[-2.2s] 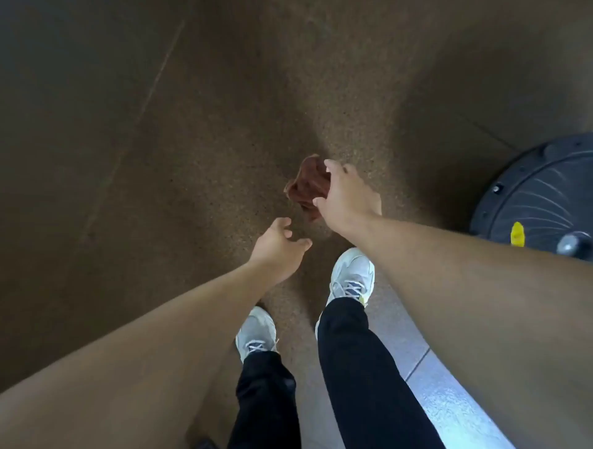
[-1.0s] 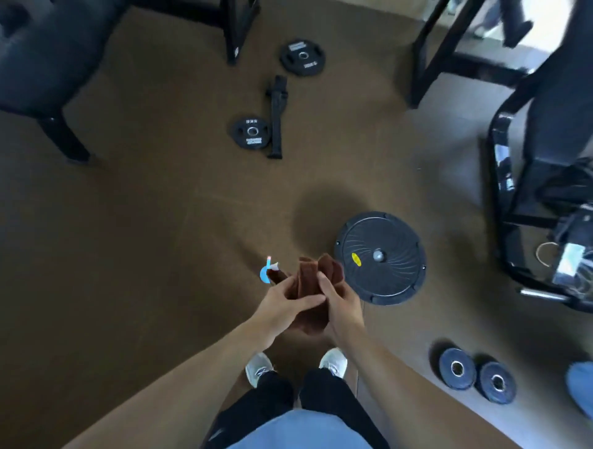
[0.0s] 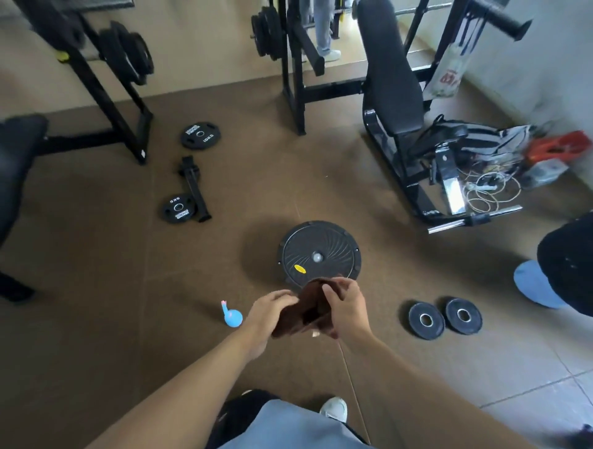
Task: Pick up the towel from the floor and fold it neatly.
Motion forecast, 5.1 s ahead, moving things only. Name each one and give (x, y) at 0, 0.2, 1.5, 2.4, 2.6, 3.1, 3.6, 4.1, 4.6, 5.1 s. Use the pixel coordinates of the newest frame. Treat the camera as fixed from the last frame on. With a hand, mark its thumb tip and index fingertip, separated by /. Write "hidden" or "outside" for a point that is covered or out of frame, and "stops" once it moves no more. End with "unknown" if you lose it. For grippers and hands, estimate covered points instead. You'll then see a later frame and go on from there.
brown towel: (308, 308) (280, 308) (158, 415) outside outside outside outside outside outside outside
left hand: (296, 298)/(298, 295) (275, 311)/(270, 298) outside outside outside outside outside outside outside outside
right hand: (325, 285)/(330, 281) (292, 286)/(292, 282) (180, 359)/(176, 357) outside outside outside outside outside outside outside

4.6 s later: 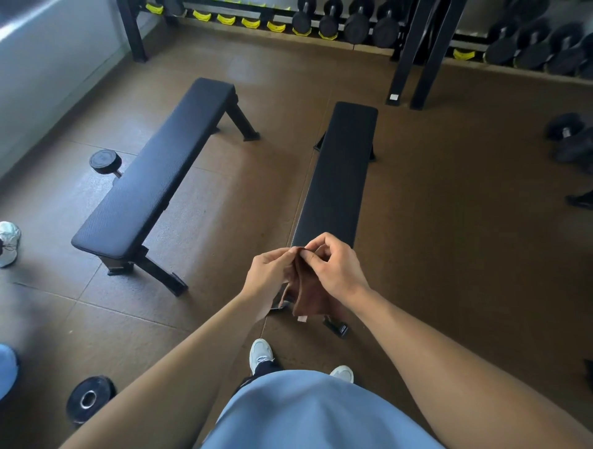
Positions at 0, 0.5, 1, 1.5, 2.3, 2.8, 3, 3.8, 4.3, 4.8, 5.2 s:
brown towel: (309, 291) (304, 289) (296, 258) (293, 259) (296, 258) (301, 262) (304, 267) (303, 262) (298, 269) (290, 255) (292, 246)
left hand: (294, 249)/(305, 252) (292, 248)/(301, 248) (259, 206)/(269, 208) (254, 222)/(261, 223) (259, 210)/(267, 213) (258, 232)/(267, 235) (268, 244)/(277, 246) (299, 259)/(305, 256) (282, 256)/(299, 255) (279, 273)/(279, 251) (275, 234)/(277, 234)
right hand: (303, 247)/(307, 246) (303, 249)/(308, 248) (336, 275)/(333, 273) (340, 277)/(341, 274) (337, 277)/(344, 276) (338, 259)/(336, 264) (337, 250)/(335, 260) (308, 253)/(307, 254) (294, 256)/(297, 248) (308, 236)/(299, 242) (314, 219)/(312, 222)

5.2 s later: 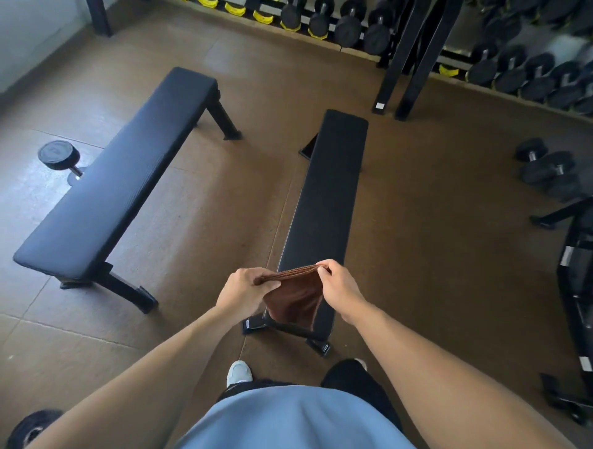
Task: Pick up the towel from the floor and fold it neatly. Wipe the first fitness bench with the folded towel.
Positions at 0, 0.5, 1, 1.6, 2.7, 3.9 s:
brown towel: (295, 294) (280, 240) (321, 302) (315, 306) (290, 287) (297, 305)
left hand: (276, 282)/(279, 282) (275, 268)/(271, 258) (338, 327)/(337, 320) (293, 323)/(277, 317) (301, 329)/(276, 318) (344, 341)/(316, 341)
right hand: (321, 264)/(316, 264) (303, 231)/(296, 234) (338, 290)/(335, 295) (308, 317)/(301, 298) (298, 299)/(278, 293) (299, 323)/(283, 311)

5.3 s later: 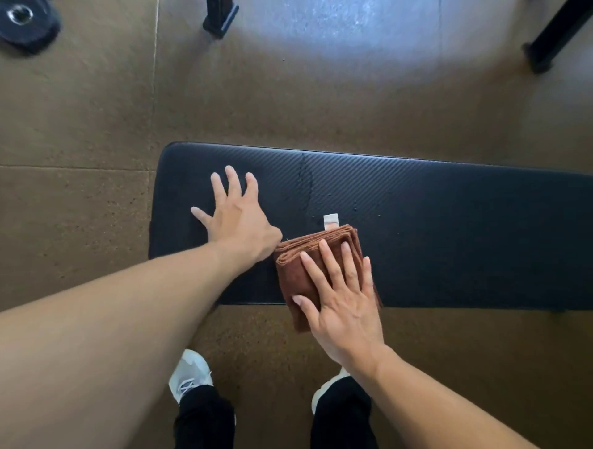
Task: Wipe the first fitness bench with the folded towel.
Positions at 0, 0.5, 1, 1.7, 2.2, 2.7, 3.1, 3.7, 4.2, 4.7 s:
brown towel: (324, 273) (308, 162) (326, 243) (318, 270) (324, 153) (349, 263) (344, 248) (415, 184) (413, 222) (427, 224)
left hand: (262, 231)/(248, 170) (260, 263)/(249, 168) (259, 261)/(250, 167) (262, 264)/(251, 168) (260, 263)/(250, 167) (261, 266)/(251, 166) (258, 262)/(247, 166) (288, 248)/(298, 176) (358, 283)/(346, 176) (358, 282)/(346, 174)
right hand: (300, 294)/(309, 253) (292, 139)/(305, 143) (293, 272)/(314, 232) (292, 312)/(305, 266) (298, 158)/(309, 131) (337, 314)/(334, 278) (306, 277)/(315, 232) (405, 213)/(394, 175) (395, 246)/(390, 209) (410, 264)/(405, 228)

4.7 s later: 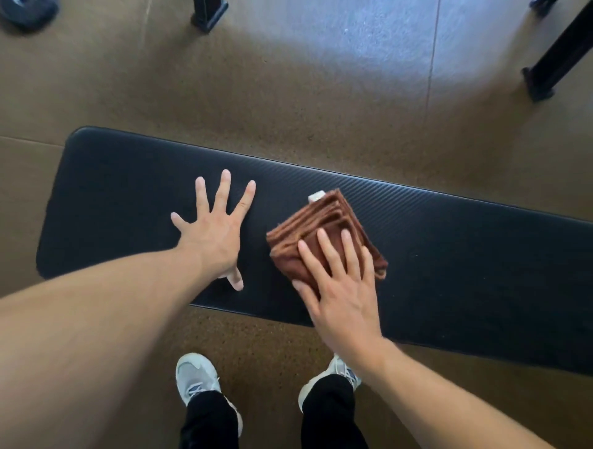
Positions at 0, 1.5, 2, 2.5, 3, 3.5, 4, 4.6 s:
brown towel: (324, 241) (82, 262) (157, 276) (101, 272) (240, 294) (395, 315) (412, 279) (410, 237)
left hand: (247, 290)/(248, 178) (105, 366)/(82, 320) (128, 365)/(112, 316) (101, 366)/(85, 324) (213, 360)/(216, 327) (339, 345)/(350, 317) (357, 256)/(330, 181) (355, 271)/(331, 182)
right hand: (297, 279)/(303, 242) (97, 292)/(35, 272) (188, 311)/(126, 286) (95, 298)/(45, 282) (236, 326)/(197, 298) (375, 330)/(378, 293) (377, 283)/(390, 246) (379, 260)/(384, 219)

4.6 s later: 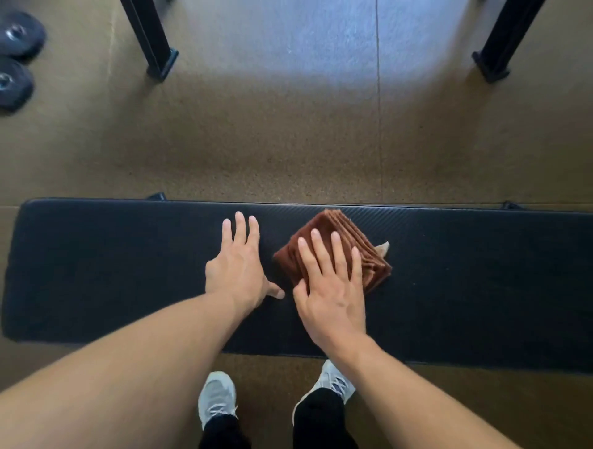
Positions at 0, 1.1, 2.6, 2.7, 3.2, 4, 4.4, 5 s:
brown towel: (331, 254) (300, 206) (448, 218) (448, 217) (412, 277) (392, 222) (409, 296) (383, 214)
left hand: (285, 293)/(250, 213) (283, 289)/(250, 212) (291, 295)/(253, 213) (291, 295)/(252, 212) (287, 293)/(261, 232) (361, 329)/(332, 235) stops
right hand: (303, 281)/(305, 240) (257, 184)/(257, 184) (406, 196)/(409, 200) (394, 196)/(403, 202) (387, 294)/(370, 296) (386, 213)/(391, 188) (391, 321)/(399, 280) (386, 205)/(385, 184)

